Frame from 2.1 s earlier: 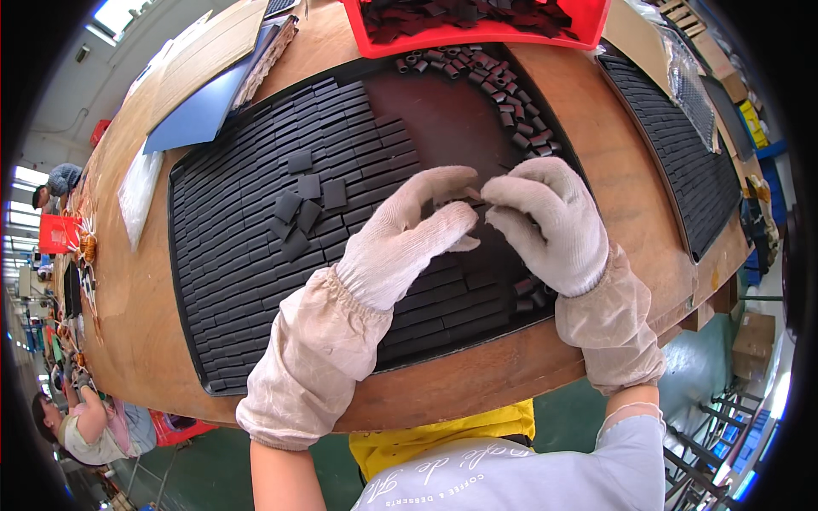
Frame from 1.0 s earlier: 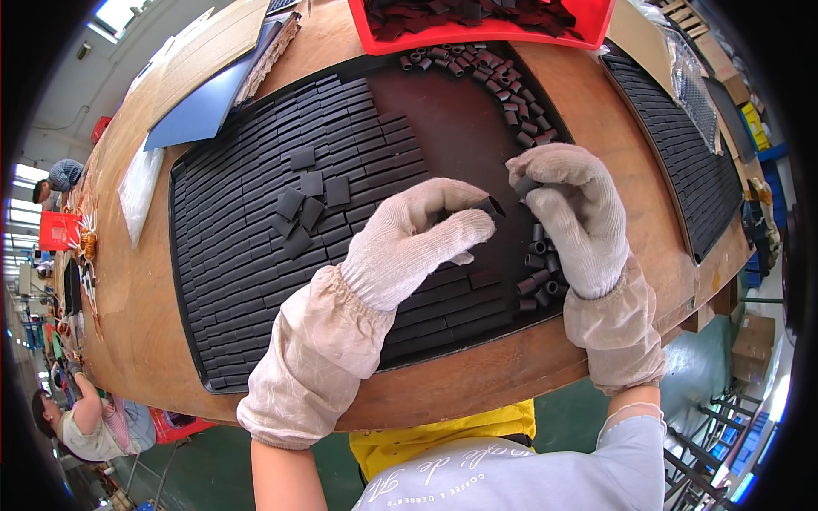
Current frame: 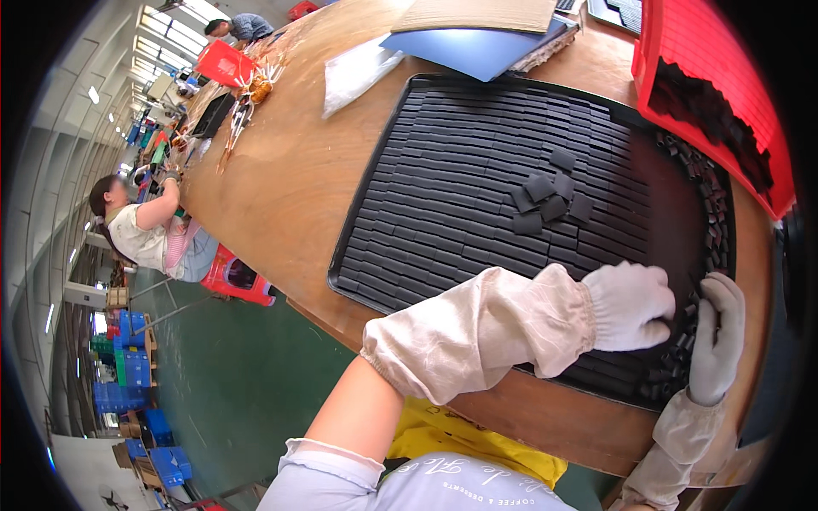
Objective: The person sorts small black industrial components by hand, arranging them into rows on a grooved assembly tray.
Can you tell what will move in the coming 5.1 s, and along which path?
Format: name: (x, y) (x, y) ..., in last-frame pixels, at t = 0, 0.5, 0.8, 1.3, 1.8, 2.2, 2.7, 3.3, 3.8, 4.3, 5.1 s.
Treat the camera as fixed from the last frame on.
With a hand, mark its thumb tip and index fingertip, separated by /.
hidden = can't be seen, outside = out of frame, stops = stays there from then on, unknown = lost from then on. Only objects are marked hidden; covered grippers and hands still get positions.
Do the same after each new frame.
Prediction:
black sleeve: hidden hidden hidden (660, 283) (670, 272) (674, 283) (679, 296) (685, 313) (672, 303) (665, 298) (664, 301)
small gray cylinder: hidden hidden hidden hidden hidden hidden hidden hidden (700, 301) (681, 300) hidden
left hand: (658, 335)/(656, 319) (641, 342)/(630, 325) (640, 344)/(636, 335) (650, 293)/(683, 270) (668, 297)/(667, 255) (672, 286)/(674, 272) (665, 281)/(672, 272) (678, 331)/(677, 314) (665, 312)/(660, 305) (662, 310)/(658, 297) (658, 318)/(655, 302)
right hand: (706, 308)/(707, 290) (686, 312)/(687, 292) (690, 322)/(689, 296) (683, 316)/(678, 292) (682, 313)/(691, 280) (687, 311)/(695, 290) (696, 309)/(704, 290) (694, 324)/(695, 308) (705, 311)/(712, 285) (681, 313)/(689, 286) (684, 307)/(693, 293)

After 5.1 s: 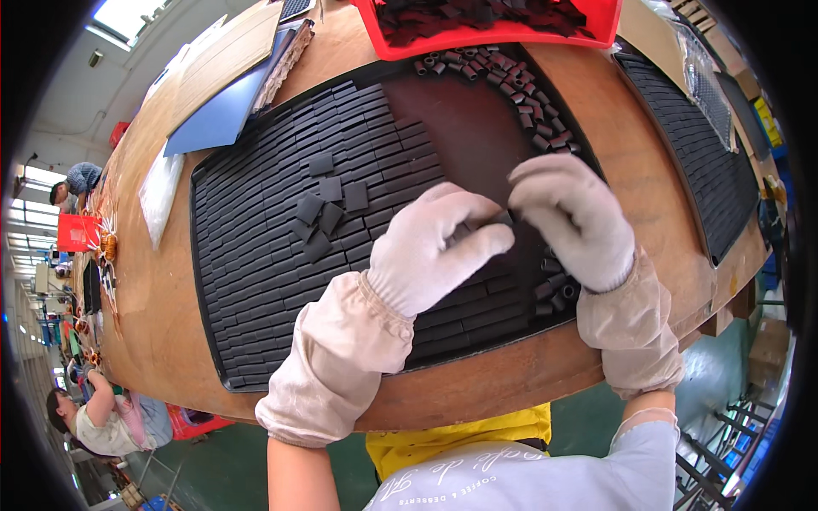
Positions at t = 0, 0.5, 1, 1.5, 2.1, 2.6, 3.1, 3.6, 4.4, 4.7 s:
black sleeve: hidden hidden hidden hidden hidden hidden hidden hidden (511, 218) (530, 204)
left hand: (505, 241)/(497, 225) (501, 276)/(509, 260) (498, 240)/(504, 216) (358, 213)/(340, 180) (348, 199)/(341, 193) (308, 192)/(302, 185) (286, 189)/(285, 186) (454, 158)/(459, 145) (498, 191)/(511, 196) (508, 201)/(514, 194)
right hand: (532, 208)/(527, 192) (543, 200)/(541, 188) (525, 196)/(528, 181) (523, 186)/(522, 176) (523, 177)/(515, 168) (520, 179)/(515, 170) (518, 188)/(515, 177) (532, 180)/(524, 156) (532, 209)/(520, 194) (542, 209)/(534, 193)

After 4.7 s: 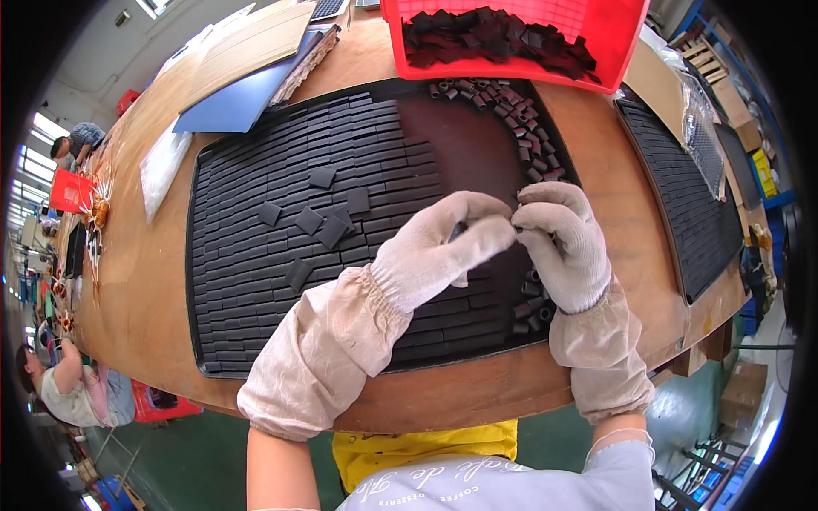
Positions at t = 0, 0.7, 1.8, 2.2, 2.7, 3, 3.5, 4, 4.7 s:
black sleeve: (515, 226) (500, 218) (502, 223) (501, 225) hidden hidden hidden hidden hidden
small gray cylinder: hidden (535, 199) (511, 219) hidden hidden hidden hidden hidden hidden
black sleeve: hidden hidden hidden hidden hidden hidden (462, 206) (486, 243) (506, 219)
left hand: (495, 221)/(501, 216) (493, 232)/(492, 220) (494, 234)/(493, 222) (494, 230)/(493, 224) (472, 256)/(464, 246) (465, 232)/(487, 189) (477, 215)/(482, 191) (483, 261)/(488, 178) (479, 200)/(496, 201)
right hand: (525, 233)/(520, 217) (544, 208)/(535, 181) (518, 231)/(514, 207) (514, 238)/(516, 219) (545, 196)/(544, 186) (554, 212)/(559, 204) (540, 213)/(551, 201) (506, 244)/(502, 226) (534, 222)/(528, 206)

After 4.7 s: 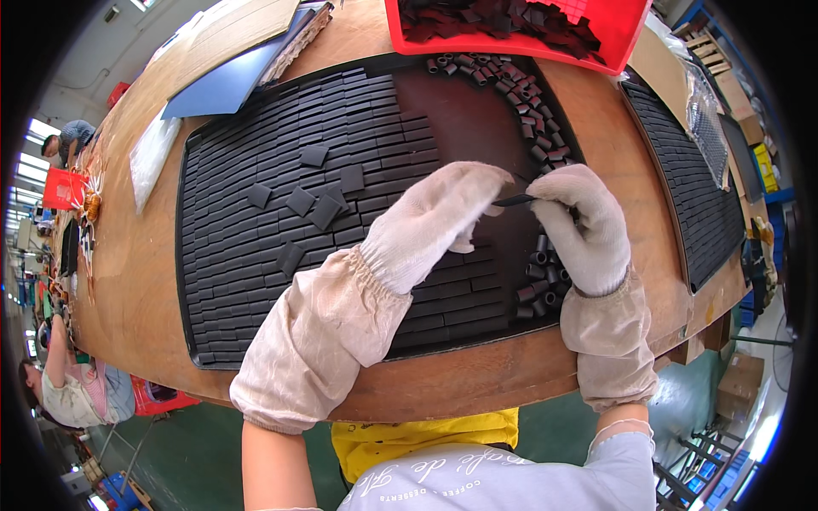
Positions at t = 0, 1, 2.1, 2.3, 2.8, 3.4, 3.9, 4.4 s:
black sleeve: hidden hidden hidden hidden hidden (471, 220) (480, 230) (516, 201)
left hand: (486, 179)/(502, 181) (511, 231)/(505, 218) (472, 232)/(469, 219) (469, 230)/(464, 217) (439, 208)/(496, 182) (459, 196)/(479, 176) (473, 207)/(487, 186) (508, 225)/(512, 199)
right hand: (542, 204)/(536, 187) (537, 214)/(537, 190) (554, 203)/(565, 192) (550, 221)/(563, 211) (540, 215)/(544, 208) (543, 210)/(545, 197) (502, 232)/(508, 223) (530, 212)/(532, 193)

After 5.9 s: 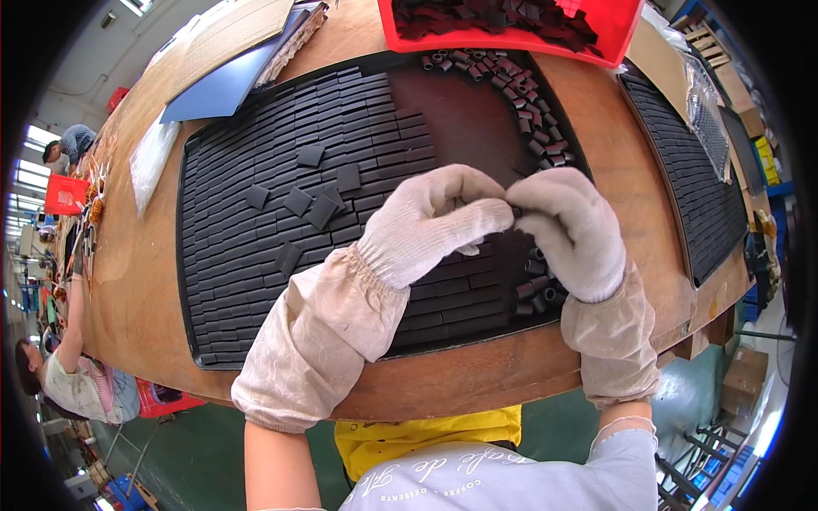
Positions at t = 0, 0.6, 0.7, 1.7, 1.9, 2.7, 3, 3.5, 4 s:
black sleeve: (514, 210) (501, 189) (502, 193) (509, 205) (487, 191) hidden hidden hidden hidden
left hand: (507, 218)/(503, 203) (493, 198)/(497, 184) (494, 200)/(495, 185) (507, 215)/(504, 202) (491, 209)/(485, 191) (466, 200)/(456, 189) (414, 146)/(417, 136) (275, 216)/(277, 192) (298, 258)/(279, 216)
right hand: (528, 217)/(511, 199) (565, 181)/(549, 152) (560, 192)/(554, 164) (535, 210)/(525, 191) (538, 194)/(534, 166) (525, 209)/(519, 189) (514, 210)/(510, 193) (510, 198)/(510, 186) (505, 200)/(503, 189)

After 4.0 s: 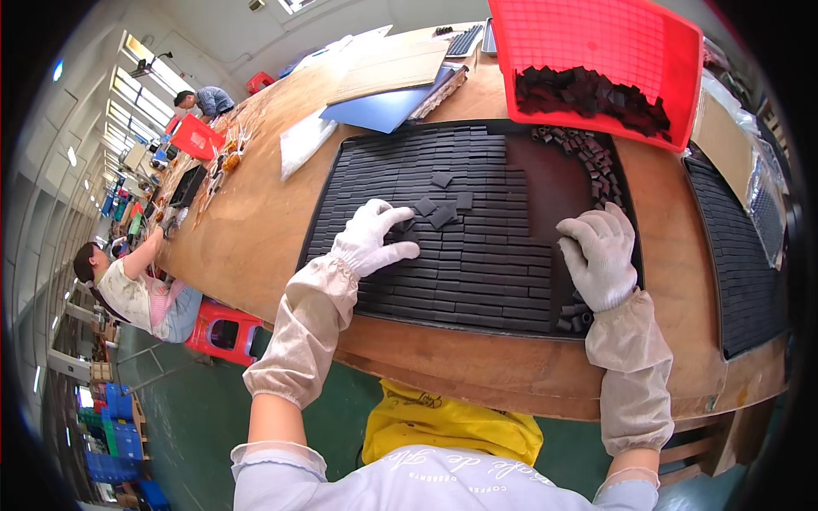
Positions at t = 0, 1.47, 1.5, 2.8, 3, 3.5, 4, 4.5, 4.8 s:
bunch of flat black sleeves: (432, 212) (453, 198) (452, 200) (434, 182) (431, 180) (405, 198) (553, 215) (553, 243) (539, 252)
left hand: (410, 249)/(405, 215) (453, 214)/(463, 190) (453, 213)/(461, 189) (442, 196)/(438, 177) (442, 191)/(436, 176) (413, 210)/(408, 195) (547, 202)/(551, 195) (550, 212)/(572, 214) (549, 211)/(560, 215)
right hand: (569, 242)/(567, 230) (562, 249)/(561, 235) (562, 249)/(561, 235) (564, 247)/(563, 235) (564, 247)/(563, 235) (565, 245)/(562, 234) (584, 233)/(585, 207) (598, 244)/(590, 223) (603, 248)/(602, 223)

